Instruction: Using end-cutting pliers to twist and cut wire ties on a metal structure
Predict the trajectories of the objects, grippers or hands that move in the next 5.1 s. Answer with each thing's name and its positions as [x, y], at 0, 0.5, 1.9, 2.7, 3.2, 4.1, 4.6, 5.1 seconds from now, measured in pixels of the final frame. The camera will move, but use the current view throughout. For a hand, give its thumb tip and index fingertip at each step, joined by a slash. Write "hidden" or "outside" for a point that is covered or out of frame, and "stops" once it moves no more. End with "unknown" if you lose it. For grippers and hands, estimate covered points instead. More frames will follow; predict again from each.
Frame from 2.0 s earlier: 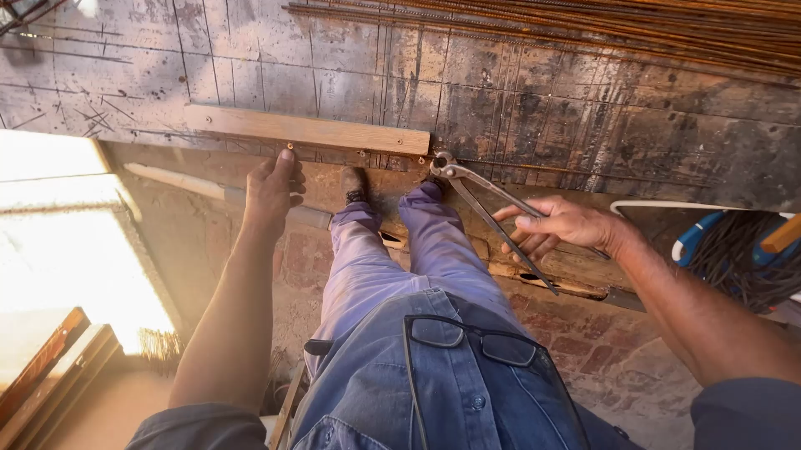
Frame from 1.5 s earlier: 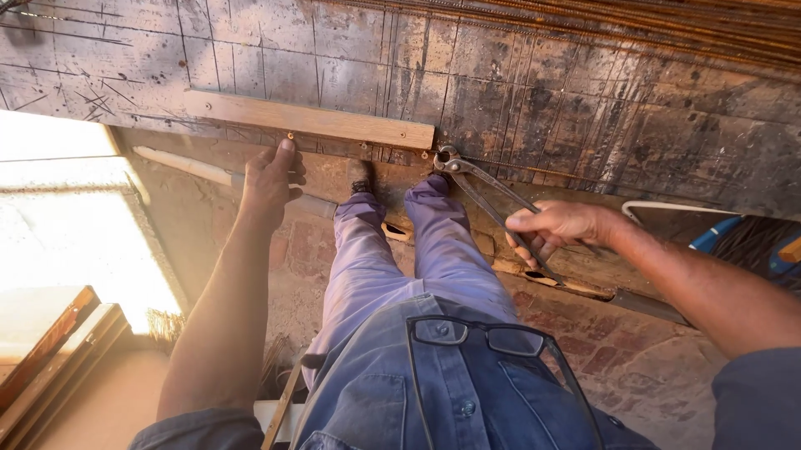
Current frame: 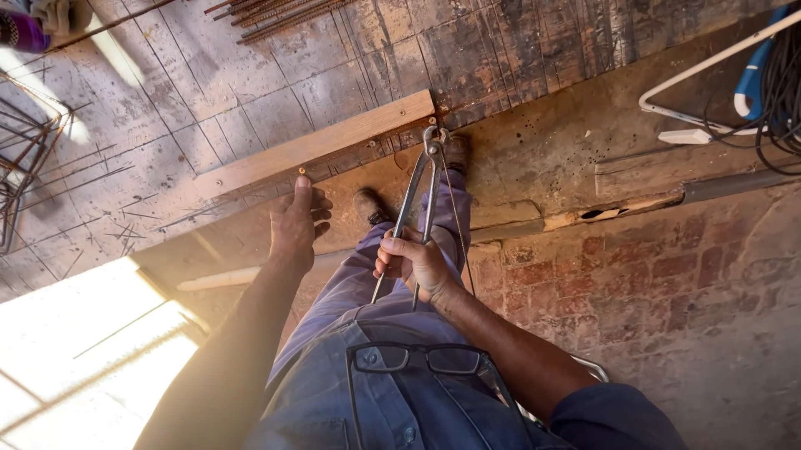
long-handled steel end-cutting pliers: [417, 206] [413, 206] [417, 209] [408, 208] [459, 219] [502, 204] [454, 129] [437, 64]
thin steel stirrup wire: [419, 130] [421, 130] [423, 126] [422, 128] [425, 122] [418, 125] [381, 170] [407, 130]
left hand: [303, 174]/[321, 195] [304, 177]/[323, 195] [303, 177]/[319, 198] [304, 179]/[319, 199] [303, 177]/[319, 198] [295, 189]/[307, 203] [341, 237]/[380, 244] [371, 179]/[393, 204]
right hand: [381, 241]/[385, 241] [375, 237]/[378, 237] [396, 229]/[383, 244] [377, 229]/[374, 241] [441, 257]/[424, 254] [473, 235]/[474, 236] [487, 185]/[497, 179] [470, 103]/[484, 96]

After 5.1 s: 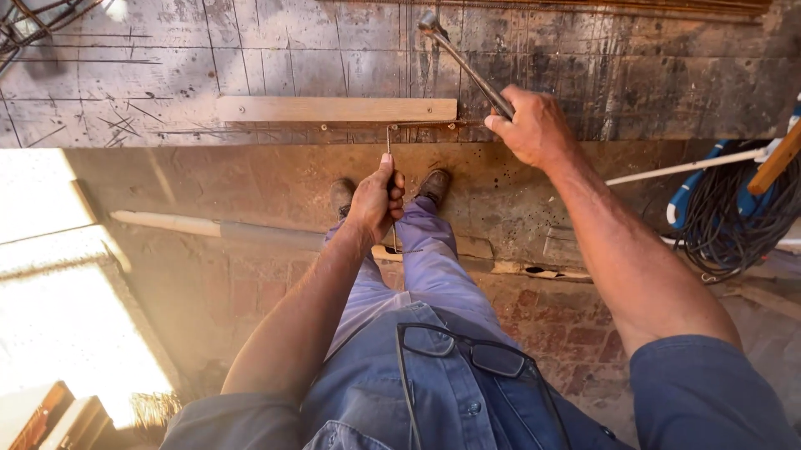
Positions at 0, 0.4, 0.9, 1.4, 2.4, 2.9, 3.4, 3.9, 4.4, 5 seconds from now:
long-handled steel end-cutting pliers: [476, 77] [485, 79] [559, 143] [534, 165] [524, 172] [489, 196] [437, 206] [418, 196] [413, 193] [407, 190]
thin steel stirrup wire: [432, 122] [444, 125] [451, 125] [446, 124] stops
left hand: [386, 153]/[398, 182] [389, 151]/[403, 161] [390, 126]/[404, 162] [392, 122]/[405, 160] [388, 124]/[402, 163] [388, 124]/[405, 162] [389, 126]/[403, 165] stops
right hand: [491, 119]/[504, 118] [495, 128]/[507, 120] [572, 172]/[572, 182] [557, 176]/[532, 179] [558, 205]/[559, 218] [493, 263]/[491, 258] [401, 261]/[403, 258] [368, 245]/[370, 241] [357, 235]/[360, 231] [349, 229]/[353, 228]

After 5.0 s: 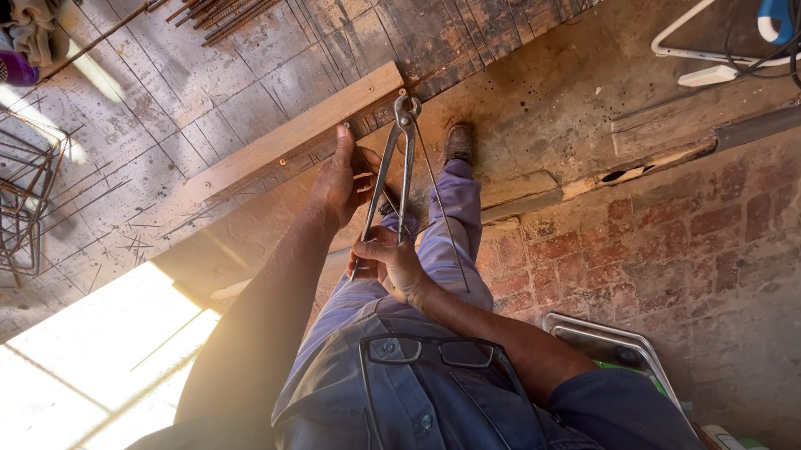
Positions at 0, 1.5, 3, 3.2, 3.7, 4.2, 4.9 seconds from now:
long-handled steel end-cutting pliers: [392, 179] [480, 152] [423, 52] [413, 1] outside outside [512, 95]
thin steel stirrup wire: [394, 98] [398, 96] [347, 150] [350, 173] [358, 158] stops
left hand: [339, 127]/[378, 161] [365, 173]/[396, 209] [288, 181]/[308, 188] [266, 188]/[293, 210] [277, 170]/[312, 197] [278, 163]/[316, 196] [277, 164]/[301, 200]
right hand: [352, 246]/[357, 241] [466, 218]/[472, 215] [489, 129]/[485, 115] [451, 89]/[453, 76] [439, 68]/[438, 58] [501, 55]/[512, 54] [575, 86]/[544, 110]

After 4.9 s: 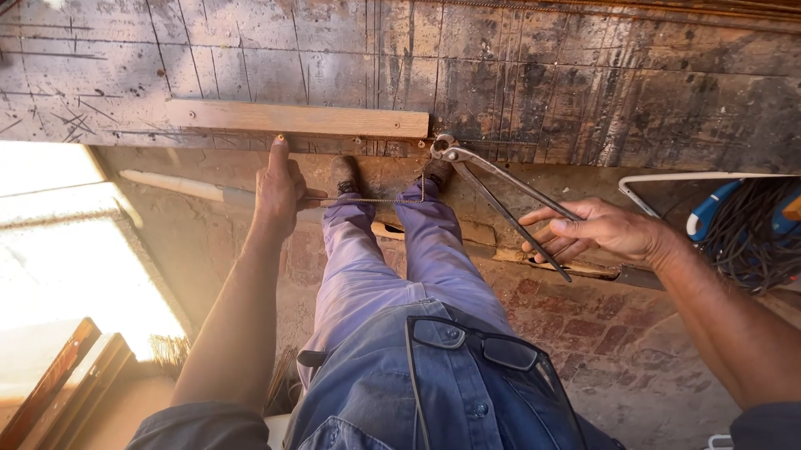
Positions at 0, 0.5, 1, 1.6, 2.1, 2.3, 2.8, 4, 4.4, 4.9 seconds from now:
long-handled steel end-cutting pliers: [507, 200] [505, 190] [494, 198] [422, 224] [394, 217] [391, 214] [383, 211] [382, 209] [377, 207] [385, 218]
left hand: [280, 139]/[285, 184] [281, 139]/[288, 185] [283, 139]/[293, 184] [284, 137]/[290, 179] [286, 139]/[290, 183] [286, 139]/[292, 183] [285, 141]/[291, 185] [279, 137]/[300, 174] stops
right hand: [553, 228]/[522, 224] [554, 214]/[524, 217] [529, 252]/[524, 251] [386, 291]/[389, 286] [340, 269]/[342, 265] [333, 263]/[337, 258] [322, 255]/[325, 250] [327, 250]/[325, 249] [318, 242]/[317, 241] [344, 261]/[336, 245]

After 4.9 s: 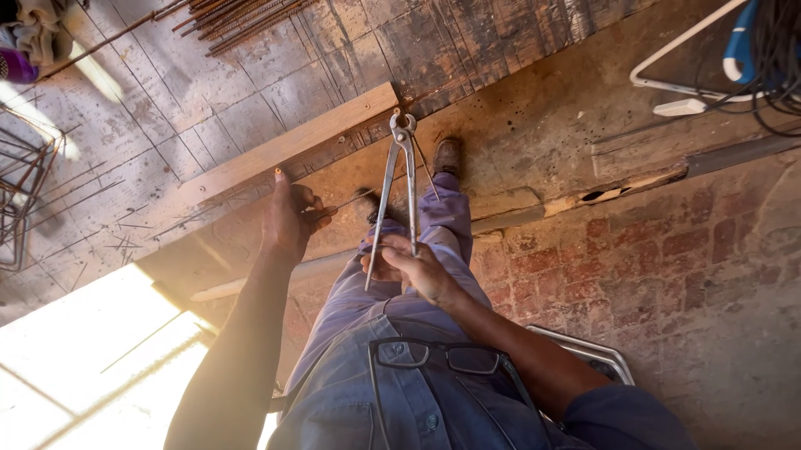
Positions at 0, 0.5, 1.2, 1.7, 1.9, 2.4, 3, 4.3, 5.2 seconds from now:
long-handled steel end-cutting pliers: [397, 194] [457, 135] [416, 70] [372, 50] [373, 39] [369, 34] [486, 73] [494, 119] [409, 197]
thin steel stirrup wire: [357, 162] [355, 166] [354, 184] [387, 174] [396, 181] [392, 183] [396, 182] stops
left hand: [275, 173]/[308, 198] [285, 175]/[306, 199] [295, 256]/[306, 218] [336, 153]/[365, 187] [344, 156]/[371, 190] [339, 156]/[364, 191] [348, 151]/[368, 163] stops
right hand: [378, 249]/[367, 241] [446, 195]/[449, 187] [465, 184]/[458, 170] [439, 104]/[438, 93] [430, 99]/[429, 88] [422, 95]/[420, 81] [510, 107]/[512, 113] [530, 142]/[535, 146] [380, 245]/[387, 241]

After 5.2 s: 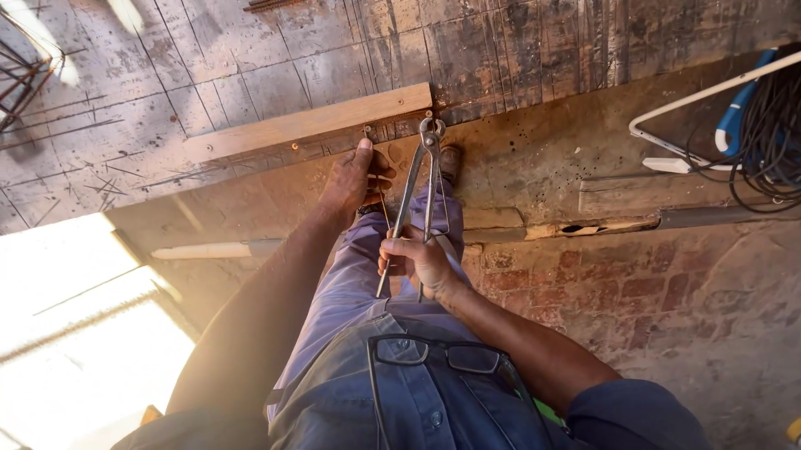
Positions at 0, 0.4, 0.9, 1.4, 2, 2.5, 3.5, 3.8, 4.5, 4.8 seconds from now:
long-handled steel end-cutting pliers: [417, 200] [405, 199] [397, 198] [502, 202] [434, 187] [472, 181] [536, 286] [543, 297] [542, 279] [549, 261]
thin steel stirrup wire: [411, 181] [408, 180] [408, 183] [411, 184] [421, 194] [377, 149] hidden hidden hidden hidden
thin straight rusty steel rod: hidden hidden hidden hidden hidden hidden hidden hidden outside [311, 60]
left hand: [365, 137]/[385, 163] [366, 138]/[383, 166] [366, 138]/[381, 167] [399, 243]/[399, 243] [412, 257]/[410, 266] [374, 238]/[371, 232] [135, 90]/[134, 115] outside outside [319, 57]/[289, 67]
right hand: [380, 242]/[385, 238] [363, 235]/[370, 230] [350, 227]/[359, 226] [507, 236]/[511, 240] [461, 218]/[480, 217] [494, 214]/[506, 212] [540, 324]/[541, 318] [542, 332]/[544, 334] [549, 318]/[545, 309] [549, 290]/[553, 283]

